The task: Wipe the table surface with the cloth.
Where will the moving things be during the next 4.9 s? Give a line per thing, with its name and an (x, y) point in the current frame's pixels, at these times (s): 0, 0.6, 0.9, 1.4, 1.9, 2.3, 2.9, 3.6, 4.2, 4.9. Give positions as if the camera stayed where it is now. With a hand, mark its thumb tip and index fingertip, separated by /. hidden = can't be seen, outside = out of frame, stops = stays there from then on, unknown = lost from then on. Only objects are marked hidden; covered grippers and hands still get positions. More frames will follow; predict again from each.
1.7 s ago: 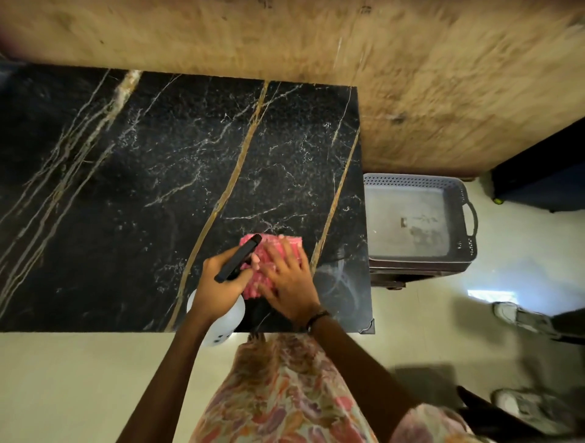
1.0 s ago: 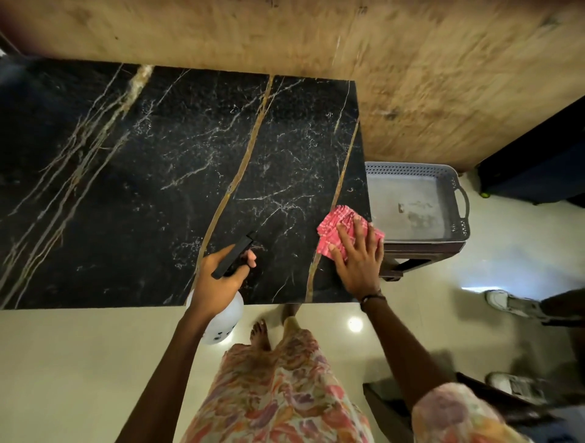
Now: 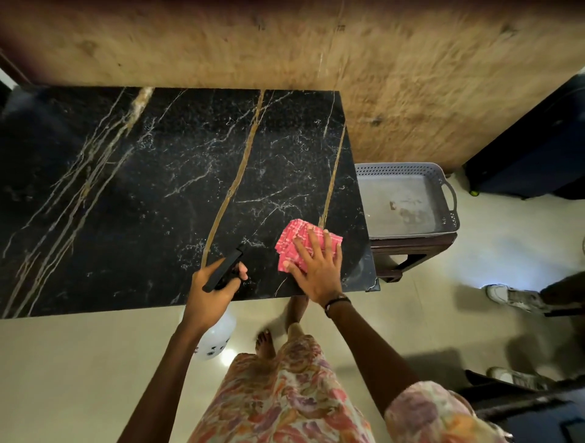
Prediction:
white spray bottle with black trigger: (217, 321) (233, 325) (251, 321) (251, 299) (256, 279) (259, 270) (271, 211) (287, 146) (287, 138) (236, 154)
pink checked cloth: (308, 247) (338, 288) (349, 281) (357, 250) (366, 253) (364, 269) (342, 172) (328, 101) (326, 96) (294, 95)
left hand: (235, 278)/(244, 273) (249, 284)/(263, 281) (270, 282)/(284, 279) (272, 263)/(283, 257) (275, 244)/(285, 239) (277, 235)/(286, 231) (286, 182)/(295, 178) (297, 124)/(305, 119) (296, 116)/(302, 109) (242, 129)/(247, 119)
right hand: (286, 262)/(296, 242) (334, 306)/(333, 285) (328, 296)/(342, 271) (345, 257)/(368, 245) (364, 253)/(382, 251) (358, 275)/(371, 263) (335, 178)/(347, 168) (318, 107)/(322, 91) (320, 101)/(327, 91) (280, 98)/(282, 83)

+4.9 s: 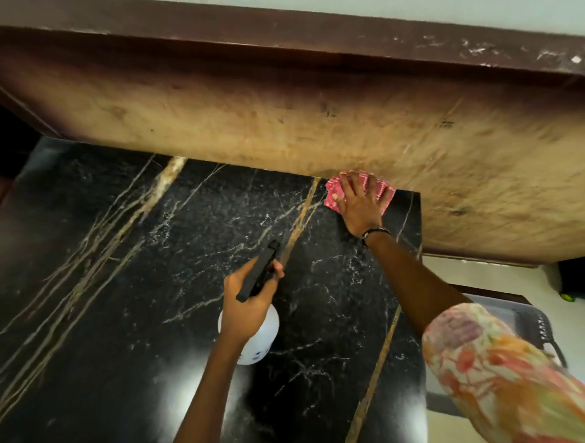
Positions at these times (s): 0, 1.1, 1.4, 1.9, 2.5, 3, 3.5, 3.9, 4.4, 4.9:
white spray bottle with black trigger: (256, 327) outside outside outside outside outside outside outside outside outside
pink checked cloth: (358, 194) (55, 167) (35, 157) (39, 160) (52, 161) outside outside outside outside outside
left hand: (273, 277)/(283, 270) outside outside outside outside outside outside outside outside outside
right hand: (338, 195)/(345, 173) (36, 183)/(33, 162) (15, 168)/(18, 155) (17, 168)/(27, 149) (35, 173)/(39, 152) outside outside outside outside outside

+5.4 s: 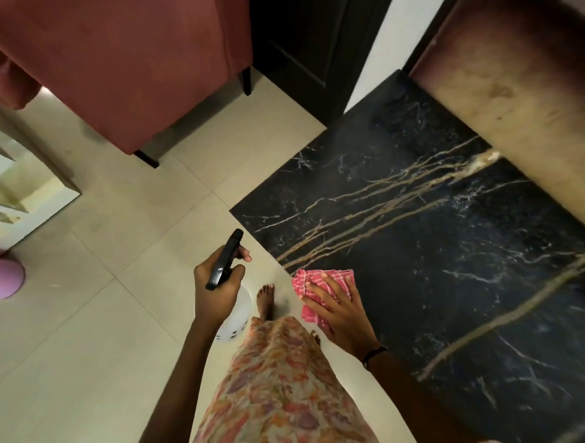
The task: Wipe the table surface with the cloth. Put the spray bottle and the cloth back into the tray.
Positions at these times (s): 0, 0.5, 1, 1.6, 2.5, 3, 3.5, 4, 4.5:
white spray bottle with black trigger: (232, 306) (300, 367) (307, 314) (266, 231) (300, 224) (292, 226) (288, 221) (413, 267) outside
pink checked cloth: (324, 293) (412, 360) (421, 282) (291, 231) (322, 257) stops
left hand: (239, 267)/(251, 256) (315, 320)/(329, 316) (327, 271)/(340, 265) (286, 198)/(296, 191) (312, 202)/(318, 188) (307, 225)/(300, 189) (302, 240)/(288, 204) (396, 264)/(387, 250) outside
right hand: (314, 323)/(307, 298) (407, 391)/(407, 362) (411, 295)/(422, 273) (282, 251)/(281, 224) (323, 255)/(335, 244) (313, 243)/(327, 221) (284, 223)/(294, 206) (420, 268)/(428, 249) outside

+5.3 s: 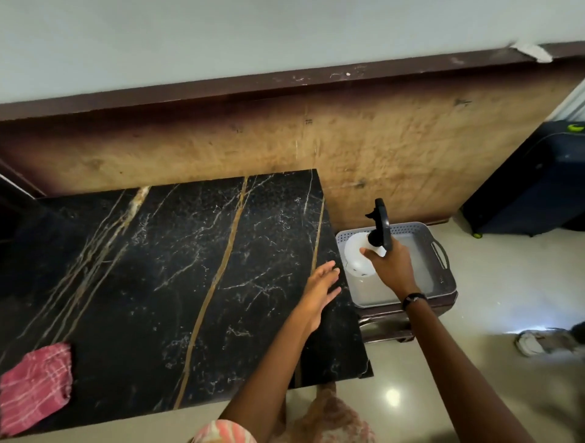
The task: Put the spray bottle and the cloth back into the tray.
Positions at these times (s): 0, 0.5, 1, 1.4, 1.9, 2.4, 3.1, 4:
white spray bottle with black trigger: (366, 249) (362, 260) (366, 261) stops
pink checked cloth: (35, 386) (35, 386) (35, 386) (35, 386) (35, 386) (44, 382) (149, 334) (421, 275)
left hand: (338, 271)/(336, 263) (350, 271)/(351, 263) (343, 271)/(345, 266) (288, 284)/(293, 276) (72, 382)/(81, 372) (38, 386)/(5, 398) (139, 338)/(135, 331) (412, 291)/(398, 278)
right hand: (362, 250)/(372, 239) (361, 264)/(365, 255) (383, 266)/(380, 249) (338, 247)/(327, 237) (128, 349)/(112, 347) (55, 380)/(77, 364) (156, 332)/(156, 328) (426, 270)/(424, 263)

